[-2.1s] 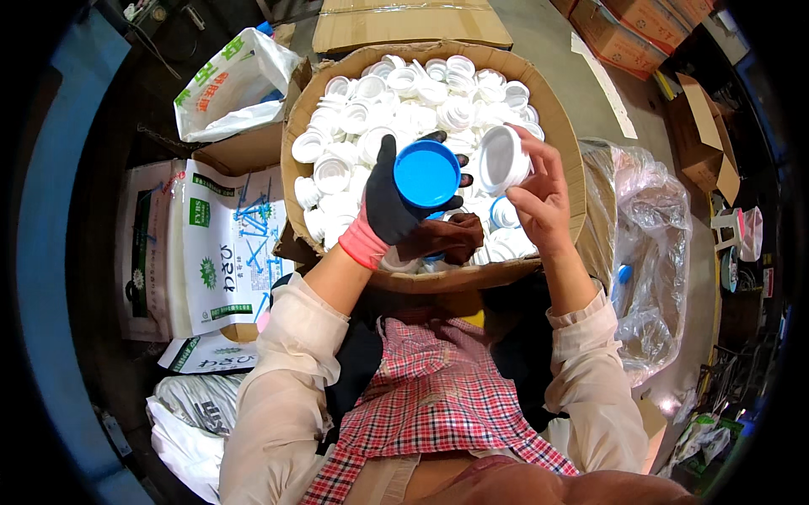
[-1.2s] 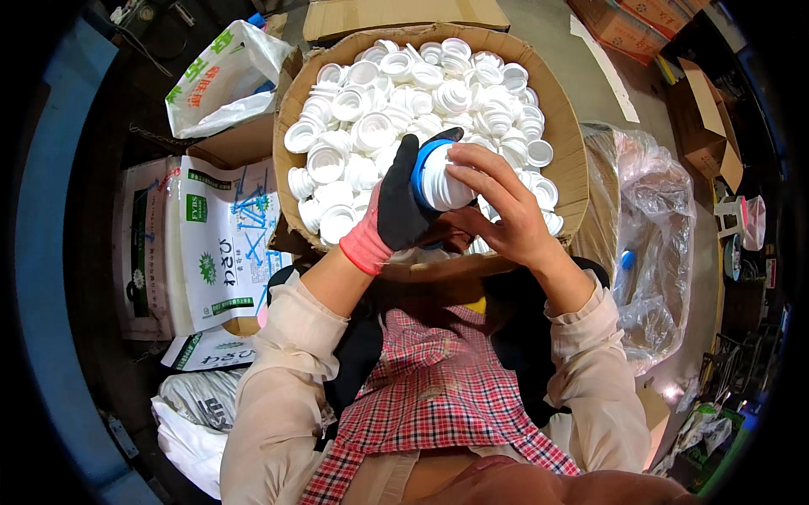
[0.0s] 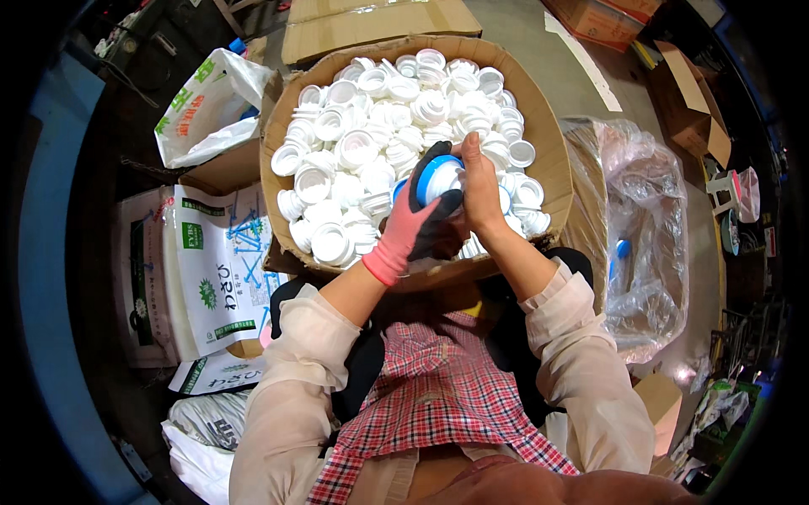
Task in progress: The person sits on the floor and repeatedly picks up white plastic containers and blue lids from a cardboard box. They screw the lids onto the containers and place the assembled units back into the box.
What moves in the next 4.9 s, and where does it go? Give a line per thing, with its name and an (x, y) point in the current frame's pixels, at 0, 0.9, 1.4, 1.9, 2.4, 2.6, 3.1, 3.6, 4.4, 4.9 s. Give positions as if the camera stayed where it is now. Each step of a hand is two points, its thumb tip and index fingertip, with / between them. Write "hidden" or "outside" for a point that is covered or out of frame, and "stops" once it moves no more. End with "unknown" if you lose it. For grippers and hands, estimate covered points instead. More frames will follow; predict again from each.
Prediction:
blue plastic lid: (437, 178) (440, 187) (417, 159) (430, 174) (470, 179) stops
white ribbed plastic container: (446, 187) (445, 194) (423, 172) (433, 191) (472, 190) stops
blue plastic lid: (399, 192) (399, 192) (399, 192) (399, 192) (399, 192) (404, 195) (313, 175) (285, 171) (353, 157) (386, 169)
white ribbed plastic container: hidden hidden hidden hidden hidden hidden hidden hidden (440, 191) (405, 226)
left hand: (440, 195)/(429, 159) (439, 212)/(429, 176) (392, 162)/(424, 157) (420, 183)/(423, 168) (367, 202)/(357, 184) (363, 182)/(359, 174) (325, 160)/(339, 146) (292, 149)/(330, 134) (337, 147)/(365, 142) (347, 149)/(378, 123)
right hand: (461, 143)/(445, 152) (443, 153)/(455, 168) (430, 198)/(441, 149) (437, 211)/(441, 162) (435, 191)/(442, 178) (428, 181)/(435, 177) (374, 182)/(370, 159) (390, 200)/(387, 193) (447, 210)/(430, 177) (412, 247)/(399, 207)

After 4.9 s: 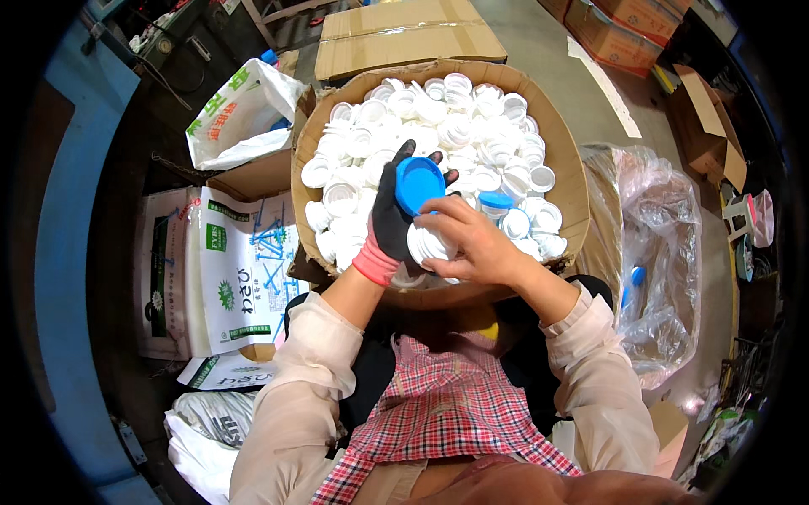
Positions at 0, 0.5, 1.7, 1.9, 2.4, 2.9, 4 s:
blue plastic lid: (420, 186) (407, 190) (443, 203) (458, 200) (446, 178) (446, 188) (487, 203)
white ribbed plastic container: (431, 241) (454, 191) (455, 210) (463, 210) (447, 190) (450, 204) (498, 188)
left hand: (380, 165)/(409, 142) (427, 192)/(419, 159) (455, 224)/(443, 176) (458, 223)/(440, 191) (435, 188)/(445, 189) (455, 197)/(446, 186) (371, 179)/(366, 175)
right hand: (436, 261)/(426, 222) (454, 219)/(457, 163) (466, 176)/(459, 162) (482, 158)/(468, 183) (490, 151)/(467, 162) (464, 189)/(460, 182) (502, 183)/(509, 167)

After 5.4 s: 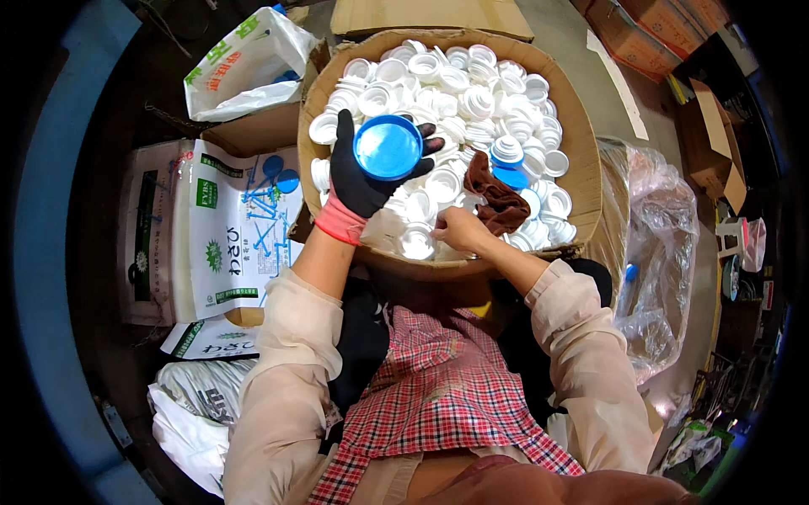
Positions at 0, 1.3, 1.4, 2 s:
blue plastic lid: (387, 148) (444, 164) (443, 164) (476, 175)
white ribbed plastic container: hidden (460, 166) (459, 166) (480, 188)
left hand: (335, 112)/(406, 114) (457, 162)/(457, 129) (457, 165)/(456, 130) (488, 194)/(486, 145)
right hand: (429, 233)/(441, 229) (468, 202)/(467, 151) (467, 201)/(466, 152) (516, 133)/(485, 160)

